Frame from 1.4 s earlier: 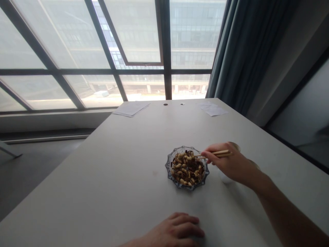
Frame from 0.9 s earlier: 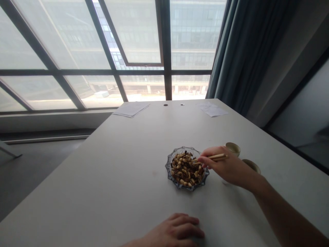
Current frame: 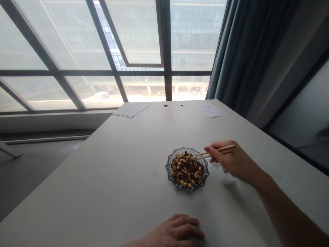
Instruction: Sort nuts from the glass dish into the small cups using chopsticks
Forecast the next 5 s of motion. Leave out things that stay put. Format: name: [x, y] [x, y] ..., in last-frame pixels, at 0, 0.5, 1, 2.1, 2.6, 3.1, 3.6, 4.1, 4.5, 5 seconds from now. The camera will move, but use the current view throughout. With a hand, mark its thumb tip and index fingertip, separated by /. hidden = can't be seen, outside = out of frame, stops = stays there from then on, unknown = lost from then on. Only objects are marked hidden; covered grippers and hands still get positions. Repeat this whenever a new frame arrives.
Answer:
pair of wooden chopsticks: [215, 152] [252, 146] [267, 150] [235, 147] [259, 154] [245, 152] [231, 150] [209, 154] [234, 148] [227, 151]
small tan nut: [194, 158] [210, 152] [228, 161] hidden hidden hidden hidden hidden hidden hidden
small pale nut: hidden hidden hidden [203, 152] [234, 169] hidden hidden hidden hidden hidden
right hand: [204, 147]/[211, 159] [232, 136]/[232, 147] [242, 140]/[244, 152] [219, 140]/[221, 152] [235, 148]/[245, 160] unknown

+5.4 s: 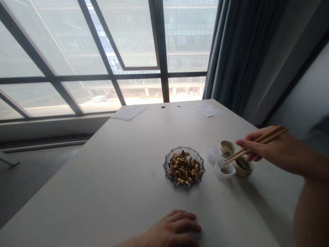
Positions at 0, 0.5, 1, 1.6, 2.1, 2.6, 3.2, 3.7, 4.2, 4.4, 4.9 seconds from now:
pair of wooden chopsticks: [215, 150] [210, 153] [207, 154] [257, 131] [250, 128] [208, 148] [202, 150] [243, 140] [260, 144] [242, 140] [200, 152]
small brown nut: hidden hidden hidden hidden hidden hidden [186, 156] [206, 148] hidden hidden hidden

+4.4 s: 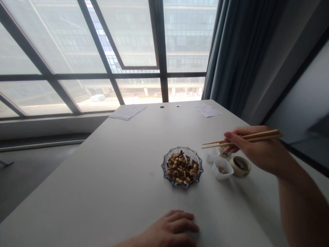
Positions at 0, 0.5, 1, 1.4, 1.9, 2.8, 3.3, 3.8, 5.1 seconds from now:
pair of wooden chopsticks: [241, 140] [199, 152] [221, 143] [253, 132] [249, 132] [249, 132] [248, 132] [227, 137] [242, 137]
small pale nut: hidden hidden [195, 148] [228, 142] [228, 143] [228, 143] [227, 143] hidden hidden
right hand: [223, 133]/[226, 145] [188, 150]/[195, 159] [208, 138]/[214, 150] [240, 125]/[245, 134] [238, 126]/[240, 134] [237, 126]/[240, 135] [235, 126]/[239, 134] [213, 131]/[215, 140] [228, 126]/[229, 136]

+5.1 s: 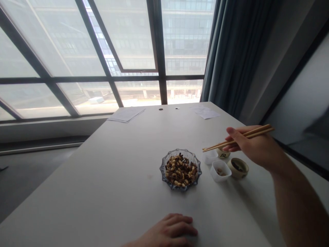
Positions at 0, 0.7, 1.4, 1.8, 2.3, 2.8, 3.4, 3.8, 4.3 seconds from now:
pair of wooden chopsticks: [238, 139] [248, 142] [232, 145] [205, 153] [203, 155] [201, 155] [203, 153] [236, 138] [247, 132]
small tan nut: hidden hidden hidden hidden hidden hidden hidden [205, 146] [225, 143]
right hand: [224, 129]/[226, 138] [229, 135]/[230, 144] [214, 138]/[217, 150] [194, 149]/[200, 160] [191, 150]/[198, 159] [191, 149]/[198, 160] [192, 149]/[198, 158] [221, 130]/[224, 138] [234, 126]/[238, 133]

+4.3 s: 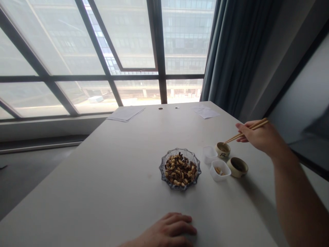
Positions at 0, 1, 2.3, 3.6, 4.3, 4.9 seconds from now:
pair of wooden chopsticks: [246, 132] [199, 155] [200, 156] [236, 137] [243, 131] [197, 155]
right hand: [234, 126]/[238, 133] [188, 152]/[195, 162] [189, 152]/[196, 163] [222, 130]/[224, 138] [229, 123]/[230, 131] [185, 154]/[192, 163]

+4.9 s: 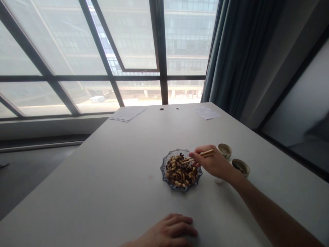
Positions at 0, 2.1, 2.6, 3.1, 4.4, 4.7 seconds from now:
pair of wooden chopsticks: [198, 156] [207, 153] [201, 156] [239, 140] [200, 155] [201, 156]
right hand: [187, 155]/[193, 164] [197, 150]/[201, 161] [192, 149]/[197, 161] [224, 130]/[225, 141] [191, 150]/[201, 162] [190, 152]/[201, 164]

